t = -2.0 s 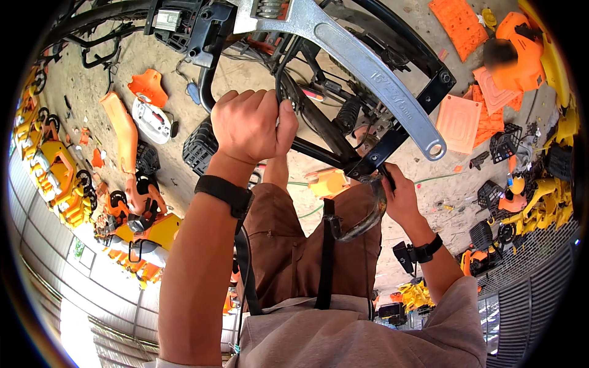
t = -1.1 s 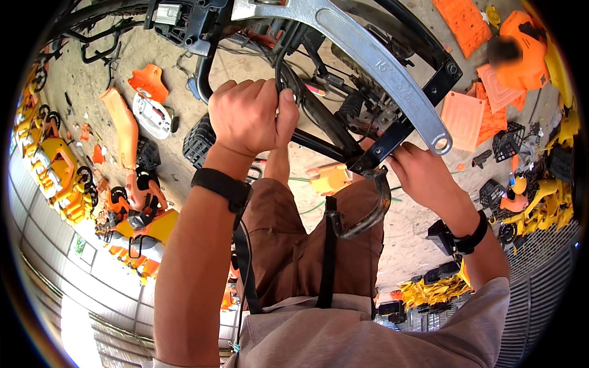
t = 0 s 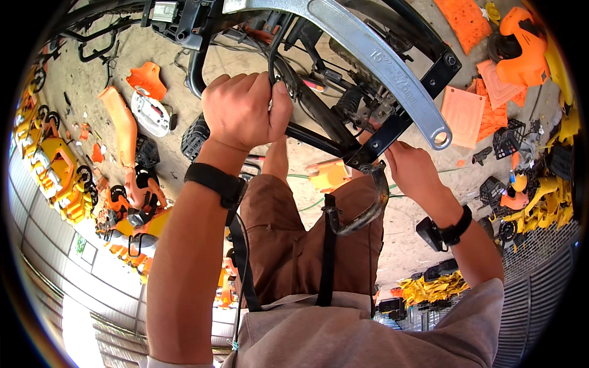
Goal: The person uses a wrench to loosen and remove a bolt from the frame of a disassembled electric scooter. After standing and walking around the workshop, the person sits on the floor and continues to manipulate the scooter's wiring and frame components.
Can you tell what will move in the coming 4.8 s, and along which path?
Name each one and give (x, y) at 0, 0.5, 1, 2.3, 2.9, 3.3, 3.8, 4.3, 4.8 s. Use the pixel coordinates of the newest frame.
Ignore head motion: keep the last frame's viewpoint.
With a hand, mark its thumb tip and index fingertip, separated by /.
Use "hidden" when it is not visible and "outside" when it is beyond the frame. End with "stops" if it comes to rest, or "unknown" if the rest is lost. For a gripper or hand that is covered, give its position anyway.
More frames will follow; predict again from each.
right hand: (386, 153)/(385, 135) (399, 152)/(389, 136) (385, 146)/(380, 128) (375, 139)/(374, 130) (373, 125)/(372, 114) (366, 119)/(366, 109) (370, 140)/(371, 121) (386, 173)/(386, 180) (406, 233)/(404, 238)

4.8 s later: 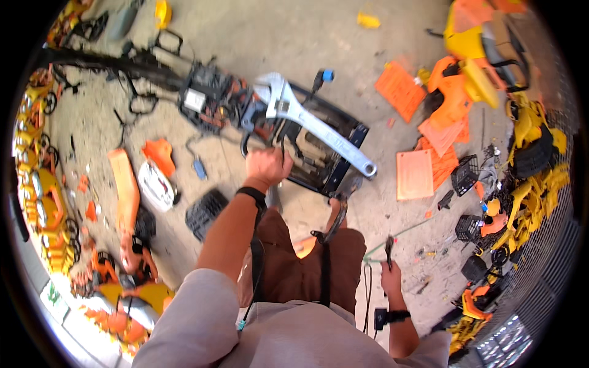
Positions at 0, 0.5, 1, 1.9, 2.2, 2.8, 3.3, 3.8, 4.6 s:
small dark hand tool: (389, 249) (391, 239) (392, 228) (390, 188) (367, 205) (267, 290) (248, 287) (226, 281) (303, 278)
left hand: (288, 153)/(277, 161) (261, 187)/(259, 176) (187, 248)/(191, 250) (201, 282)/(204, 286) (130, 195)/(130, 198) (174, 160)/(167, 158) (239, 155)/(227, 153) (225, 151)/(216, 145) (286, 198)/(278, 193)
right hand: (384, 261)/(384, 266) (339, 306)/(340, 306) (384, 250)/(382, 253) (366, 200)/(367, 205) (348, 215)/(349, 221) (257, 289)/(256, 289) (219, 278)/(211, 277) (221, 287)/(220, 286) (266, 297)/(261, 294)

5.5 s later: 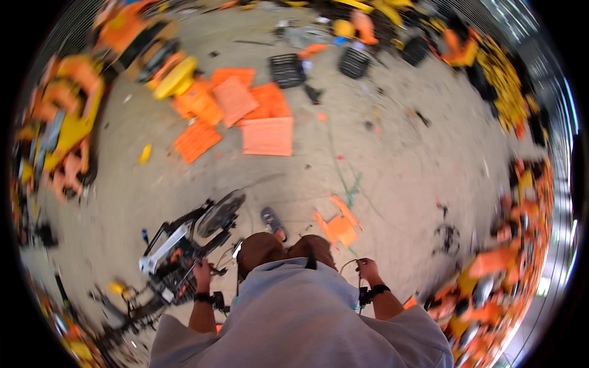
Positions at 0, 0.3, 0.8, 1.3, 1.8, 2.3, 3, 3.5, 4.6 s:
left hand: (205, 257)/(207, 261) (213, 260)/(215, 263) (224, 268)/(221, 274) (230, 260)/(219, 275) (217, 193)/(220, 191) (105, 239)/(108, 236) (71, 270)/(74, 271) (76, 283)/(78, 282) (64, 298)/(65, 297)
right hand: (358, 262)/(357, 263) (348, 198)/(348, 200) (307, 132)/(310, 135) (206, 94)/(210, 94) (123, 138)/(127, 138) (84, 166)/(87, 165) (63, 197)/(66, 195) (52, 232)/(54, 229) (46, 254)/(47, 252)

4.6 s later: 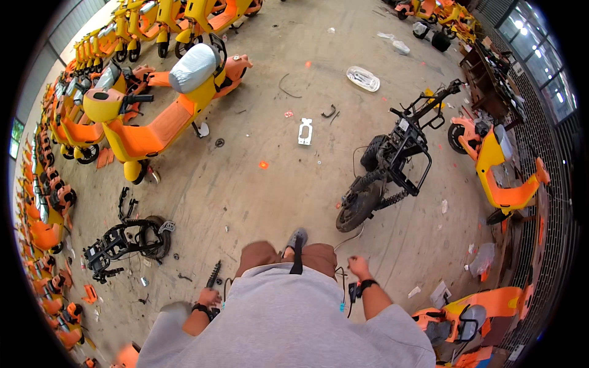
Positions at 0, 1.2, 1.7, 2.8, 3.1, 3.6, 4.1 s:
black U-shaped metal handle bracket: (329, 112) (329, 112) (329, 112) (314, 100) (321, 72) (339, 69) (307, 85)
left hand: (217, 291)/(218, 293) (254, 166)/(254, 172) (298, 118)/(298, 122) (306, 150)/(308, 149) (287, 170)/(290, 170) (277, 176)/(279, 176) (336, 192)/(337, 195)
right hand: (348, 258)/(349, 259) (350, 106)/(352, 110) (335, 115)/(336, 118) (318, 100)/(319, 101) (320, 64)/(320, 68) (338, 69)/(341, 68) (308, 81)/(312, 79)

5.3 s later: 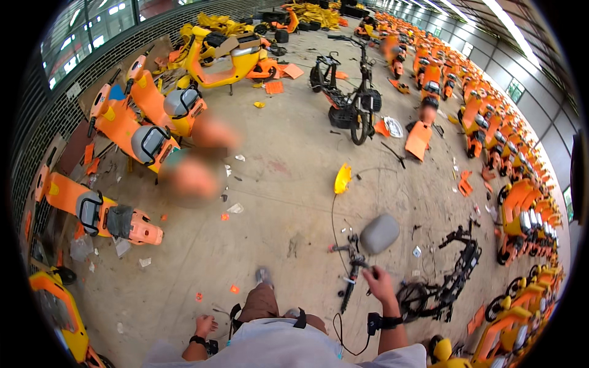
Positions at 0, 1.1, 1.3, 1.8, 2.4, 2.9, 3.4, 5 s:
black U-shaped metal handle bracket: (372, 272) (347, 88) (349, 28) (315, 10) (316, 8) (312, 42) (300, 37) (345, 47)
left hand: (213, 318)/(215, 321) (236, 165)/(236, 169) (249, 139)/(249, 143) (234, 110)/(233, 113) (252, 84)/(251, 86) (263, 72)/(262, 74) (290, 37)/(290, 38) (344, 48)/(343, 49)
right hand: (365, 273)/(369, 277) (353, 84)/(350, 90) (357, 20)/(350, 26) outside (314, 3)/(314, 4) (315, 42)/(311, 43) (300, 39)/(298, 40) (319, 60)/(318, 61)

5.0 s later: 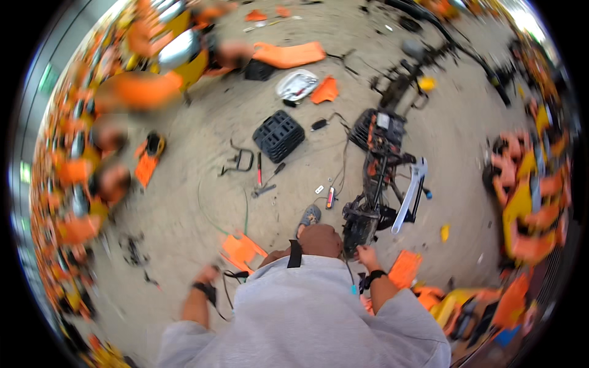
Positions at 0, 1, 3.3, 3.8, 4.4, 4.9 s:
black U-shaped metal handle bracket: (214, 270) (263, 129) (363, 105) (334, 88) (311, 89) (316, 80)
left hand: (218, 272)/(218, 272) (265, 135)/(261, 134) (359, 101)/(367, 103) (329, 82)/(336, 83) (312, 90)/(314, 88) (312, 81)/(312, 78)
right hand: (361, 245)/(359, 248) (368, 228)/(361, 229) (369, 221)/(361, 222) (369, 234)/(366, 232) (317, 138)/(317, 137) (338, 137)/(339, 136)

